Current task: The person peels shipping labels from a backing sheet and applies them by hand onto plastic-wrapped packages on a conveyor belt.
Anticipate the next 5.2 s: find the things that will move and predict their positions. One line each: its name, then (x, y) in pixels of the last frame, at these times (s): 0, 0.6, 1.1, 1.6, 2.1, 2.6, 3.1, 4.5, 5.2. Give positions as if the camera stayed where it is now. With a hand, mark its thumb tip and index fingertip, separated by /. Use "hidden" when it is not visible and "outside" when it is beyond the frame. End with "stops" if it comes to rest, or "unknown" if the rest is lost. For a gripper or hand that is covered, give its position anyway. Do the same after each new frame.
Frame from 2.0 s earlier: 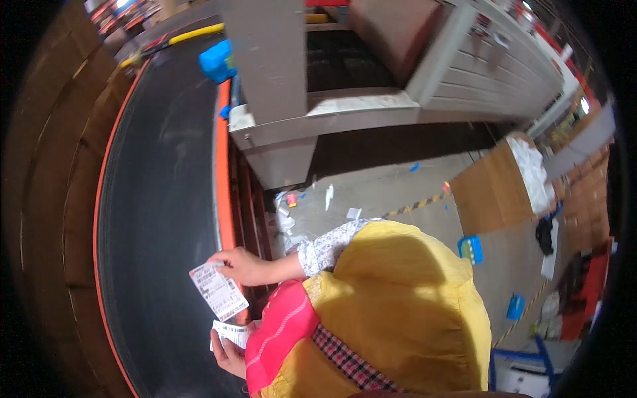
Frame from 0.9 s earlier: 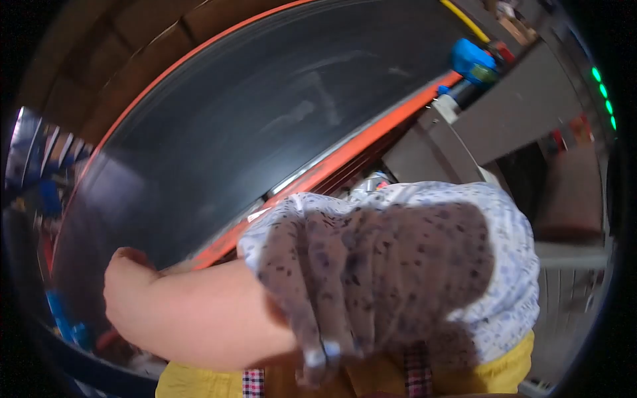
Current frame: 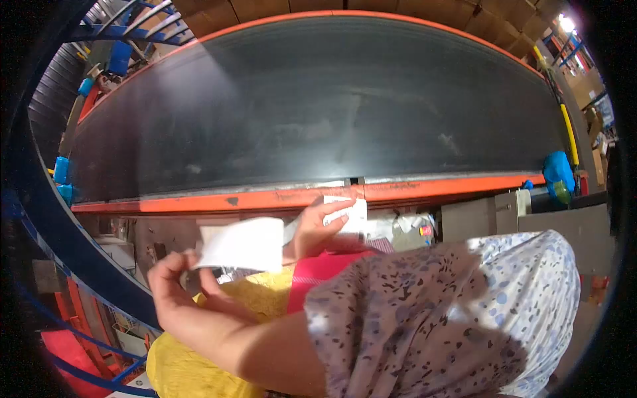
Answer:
white shipping label: (242, 246) (454, 204) (479, 249) (466, 235) (456, 235) (458, 230) (429, 238) outside outside
label backing strip: (344, 214) (351, 211) (396, 206) (403, 220) (404, 222) (401, 220) (349, 229) (377, 362) (361, 373)
left hand: (346, 218)/(351, 202) (344, 196)/(344, 171) (396, 192)/(400, 184) (403, 213)/(405, 213) (404, 216)/(406, 216) (402, 211)/(403, 211) (346, 221)/(356, 211) (377, 367)/(400, 350) (366, 378)/(388, 367)
right hand: (345, 344)/(336, 333) (454, 233)/(467, 213) (486, 256)/(499, 243) (480, 243)/(488, 229) (472, 238)/(477, 223) (474, 235)/(480, 221) (445, 248)/(454, 233) outside outside

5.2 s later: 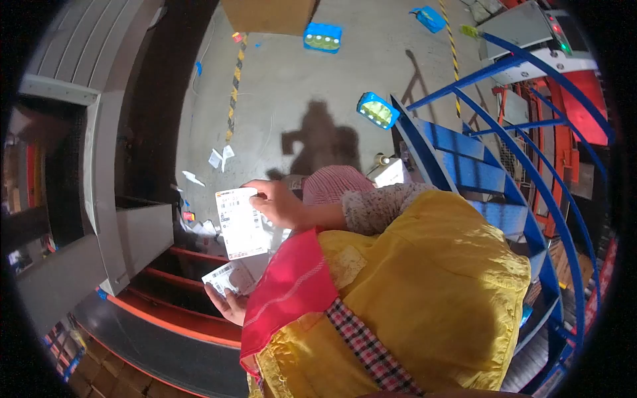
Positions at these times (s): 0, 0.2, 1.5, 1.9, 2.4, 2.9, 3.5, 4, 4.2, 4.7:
white shipping label: (243, 223) (261, 229) (407, 71) (448, 54) (425, 26) (347, 26) outside outside outside outside
label backing strip: (231, 278) (230, 285) (242, 175) (219, 175) (218, 167) (235, 133) (244, 102) (230, 79) (242, 56) (275, 7)
left hand: (224, 291)/(204, 285) (226, 299)/(206, 292) (246, 179)/(221, 177) (221, 179)/(202, 175) (213, 173)/(200, 169) (225, 136)/(210, 136) (236, 96)/(234, 104) (228, 73)/(228, 81) (237, 62)/(237, 70) (270, 1)/(269, 7)
right hand: (252, 200)/(244, 192) (276, 210)/(268, 201) (432, 66)/(424, 59) (471, 58)/(467, 50) (450, 26)/(445, 18) (367, 16)/(359, 13) outside outside outside outside

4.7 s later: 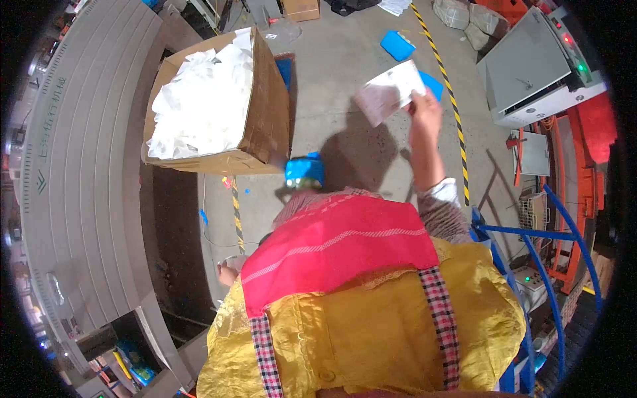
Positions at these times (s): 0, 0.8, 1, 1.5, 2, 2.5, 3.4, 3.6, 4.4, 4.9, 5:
white shipping label: (390, 93) (227, 219) (177, 313) (181, 394) outside outside outside outside outside outside outside
label backing strip: (233, 264) (243, 340) (248, 380) outside outside outside outside outside outside stops
left hand: (226, 262)/(229, 262) (234, 348)/(234, 347) outside outside outside outside outside outside outside outside outside
right hand: (410, 90)/(403, 87) (245, 192)/(245, 187) (192, 281)/(190, 278) (185, 366)/(185, 366) (176, 377)/(176, 377) (205, 394)/(204, 393) outside outside outside outside outside

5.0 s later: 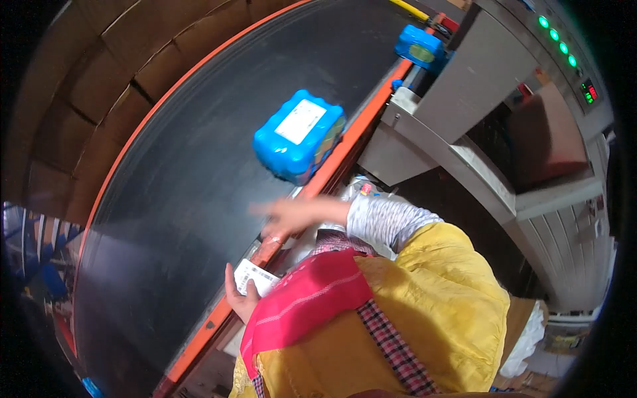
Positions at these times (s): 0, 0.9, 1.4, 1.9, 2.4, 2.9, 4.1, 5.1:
label backing strip: (255, 279) (252, 294) (267, 359) (275, 232) (293, 202) (302, 198) (337, 167) (354, 129)
white shipping label: hidden (301, 185) (311, 160) (336, 130) (363, 97) (357, 70) (324, 102) (324, 102)
white shipping label: hidden hidden hidden hidden hidden hidden (367, 154) (374, 104)
left hand: (251, 282)/(230, 266) (239, 313)/(235, 308) (263, 373)/(243, 379) (270, 234)/(256, 228) (289, 202)/(282, 194) (298, 198)/(292, 193) (341, 168)/(341, 169) (353, 128)/(342, 120)
right hand: (270, 227)/(256, 200) (319, 172)/(313, 168) (321, 144)/(314, 140) (341, 133)/(336, 129) (370, 102)/(374, 95) (359, 75)/(369, 61) (371, 135)/(365, 133) (382, 98)/(376, 94)

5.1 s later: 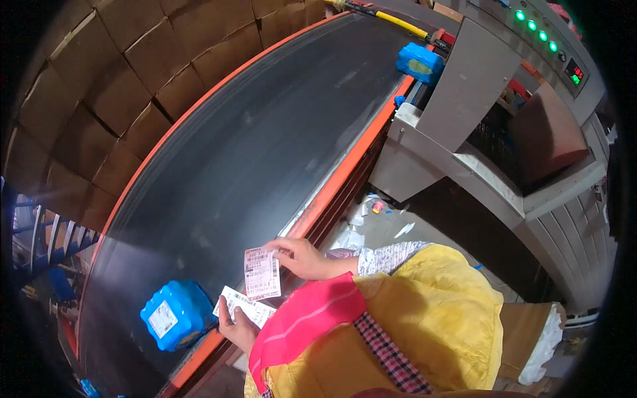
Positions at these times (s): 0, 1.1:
left hand: (239, 307)/(224, 295) (249, 313)/(245, 301)

